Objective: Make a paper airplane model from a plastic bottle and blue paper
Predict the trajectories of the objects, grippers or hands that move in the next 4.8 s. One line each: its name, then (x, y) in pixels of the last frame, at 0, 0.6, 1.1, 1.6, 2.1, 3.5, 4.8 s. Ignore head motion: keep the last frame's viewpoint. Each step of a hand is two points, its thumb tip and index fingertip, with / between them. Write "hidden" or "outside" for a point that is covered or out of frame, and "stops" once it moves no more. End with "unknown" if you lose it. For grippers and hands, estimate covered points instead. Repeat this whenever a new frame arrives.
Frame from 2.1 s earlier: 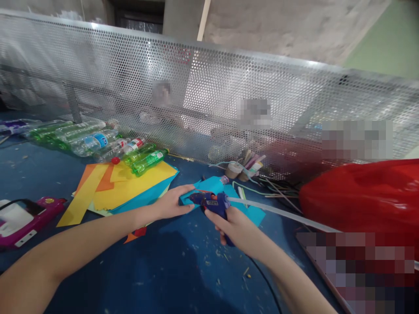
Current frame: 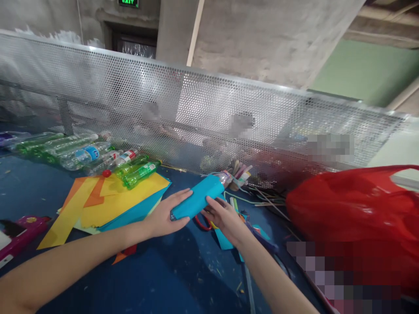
plastic bottle wrapped in blue paper: (199, 197) (201, 197) (201, 198) (202, 197) (202, 198) (209, 198) (205, 202)
left hand: (187, 219)/(192, 191) (189, 221)/(194, 193) (190, 224)/(195, 195) (189, 223)/(196, 198) (188, 223)/(198, 205) (189, 210)/(189, 190) (184, 220)/(188, 198)
right hand: (206, 196)/(203, 196) (208, 196)/(204, 194) (209, 195)/(205, 193) (208, 195)/(204, 192) (210, 197)/(205, 193) (221, 187)/(210, 189) (223, 189)/(216, 185)

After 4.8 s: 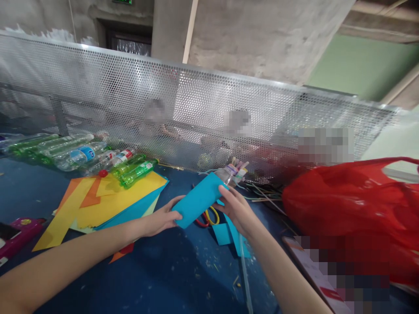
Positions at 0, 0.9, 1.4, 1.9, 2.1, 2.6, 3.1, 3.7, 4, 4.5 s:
plastic bottle wrapped in blue paper: (200, 199) (200, 199) (200, 203) (177, 181) (174, 184) (172, 185) (174, 191) stops
long blue paper strip: (221, 235) (221, 235) (221, 235) (221, 235) (221, 235) (221, 235) (221, 235) (228, 242) (190, 249) (177, 266)
tapered blue paper strip: (237, 237) (237, 237) (237, 237) (237, 237) (224, 209) (228, 205) (212, 198) (211, 201) (211, 201) (215, 204)
left hand: (181, 217)/(184, 195) (191, 232)/(187, 194) (189, 234)/(187, 196) (167, 195)/(163, 175) (166, 196)/(163, 175) (162, 193)/(169, 176) (177, 215)/(182, 209) (176, 210)/(179, 206) (181, 218)/(189, 215) (188, 250)/(188, 243)
right hand: (218, 185)/(212, 182) (209, 195)/(208, 187) (200, 204)/(198, 189) (226, 209)/(228, 208) (223, 214)/(229, 214) (231, 202)/(230, 204) (223, 209)/(217, 201) (229, 234)/(221, 236) (187, 272)/(181, 279) (233, 207)/(231, 211)

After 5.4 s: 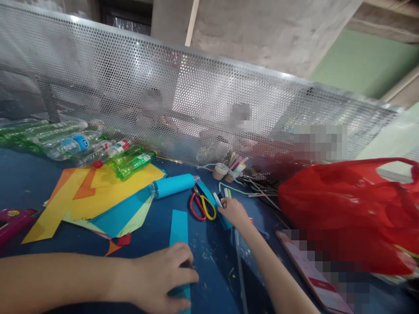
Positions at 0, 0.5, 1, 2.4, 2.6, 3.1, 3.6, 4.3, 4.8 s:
long blue paper strip: (179, 253) (178, 260) (178, 260) (179, 265) (182, 259) (181, 267) stops
white marker with green end: (218, 201) (218, 201) (223, 195) (204, 215) (196, 217) (197, 218) (195, 223) stops
left hand: (189, 308)/(200, 282) (194, 305)/(187, 273) (189, 234)/(189, 221) (184, 238)/(178, 236) (185, 271)/(183, 246) (192, 283)/(187, 243) (187, 280)/(186, 243) stops
right hand: (221, 207)/(222, 206) (220, 206)/(219, 206) (222, 180)/(225, 193) (199, 204)/(199, 215) (190, 208)/(194, 216) (191, 210)/(199, 219) (187, 214)/(196, 222) (186, 216)/(193, 224) (189, 213)/(196, 221)

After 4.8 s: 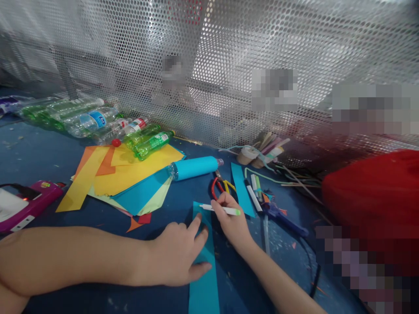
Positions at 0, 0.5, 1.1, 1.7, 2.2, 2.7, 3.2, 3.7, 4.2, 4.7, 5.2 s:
white marker with green end: (220, 209) (227, 208) (230, 210) (230, 210) (229, 210) (235, 203) (221, 214) (219, 214) (217, 213) (218, 211) (222, 210)
right hand: (212, 200)/(220, 208) (221, 199)/(230, 209) (224, 200)/(234, 211) (224, 200)/(234, 211) (223, 201)/(234, 210) (231, 189)/(226, 196) (206, 204)/(215, 210) (204, 206)/(214, 212) (204, 205)/(213, 211) (205, 203)/(215, 210) (210, 200)/(219, 209)

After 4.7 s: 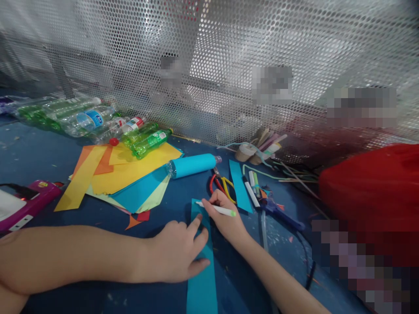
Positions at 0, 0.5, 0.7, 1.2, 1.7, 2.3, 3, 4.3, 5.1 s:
long blue paper strip: (202, 250) (202, 250) (202, 250) (202, 250) (202, 250) (221, 254) (211, 227) (207, 255) (207, 255)
white marker with green end: (216, 208) (219, 206) (222, 206) (228, 205) (227, 206) (231, 200) (235, 198) (220, 208) (219, 210)
left hand: (207, 262)/(206, 229) (207, 262)/(206, 230) (207, 262)/(206, 230) (207, 261)/(206, 230) (207, 261)/(206, 230) (209, 258)/(203, 233) (190, 250)/(186, 251) (181, 249)/(207, 230) (186, 249)/(206, 230)
right hand: (203, 199)/(212, 206) (208, 197)/(217, 205) (210, 196)/(219, 205) (218, 197)/(227, 204) (217, 199)/(228, 206) (221, 192)/(231, 201) (224, 189)/(233, 200) (207, 199)/(215, 205) (205, 201)/(215, 209)

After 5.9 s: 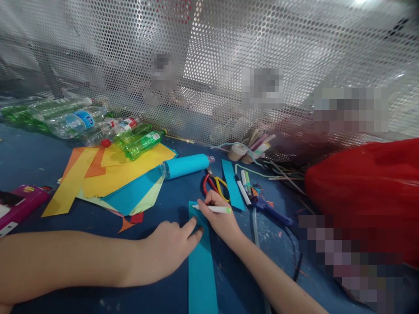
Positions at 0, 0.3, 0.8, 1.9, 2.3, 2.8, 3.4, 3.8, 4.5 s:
white marker with green end: (212, 208) (215, 207) (221, 206) (228, 201) (215, 207) (212, 208) (225, 204) (225, 204) (229, 202)
right hand: (199, 200)/(208, 209) (204, 197)/(214, 207) (211, 198)/(220, 206) (218, 187)/(221, 198) (201, 197)/(210, 207) (198, 200)/(207, 209) (216, 194)/(227, 204) (215, 195)/(226, 204) (219, 192)/(227, 203)

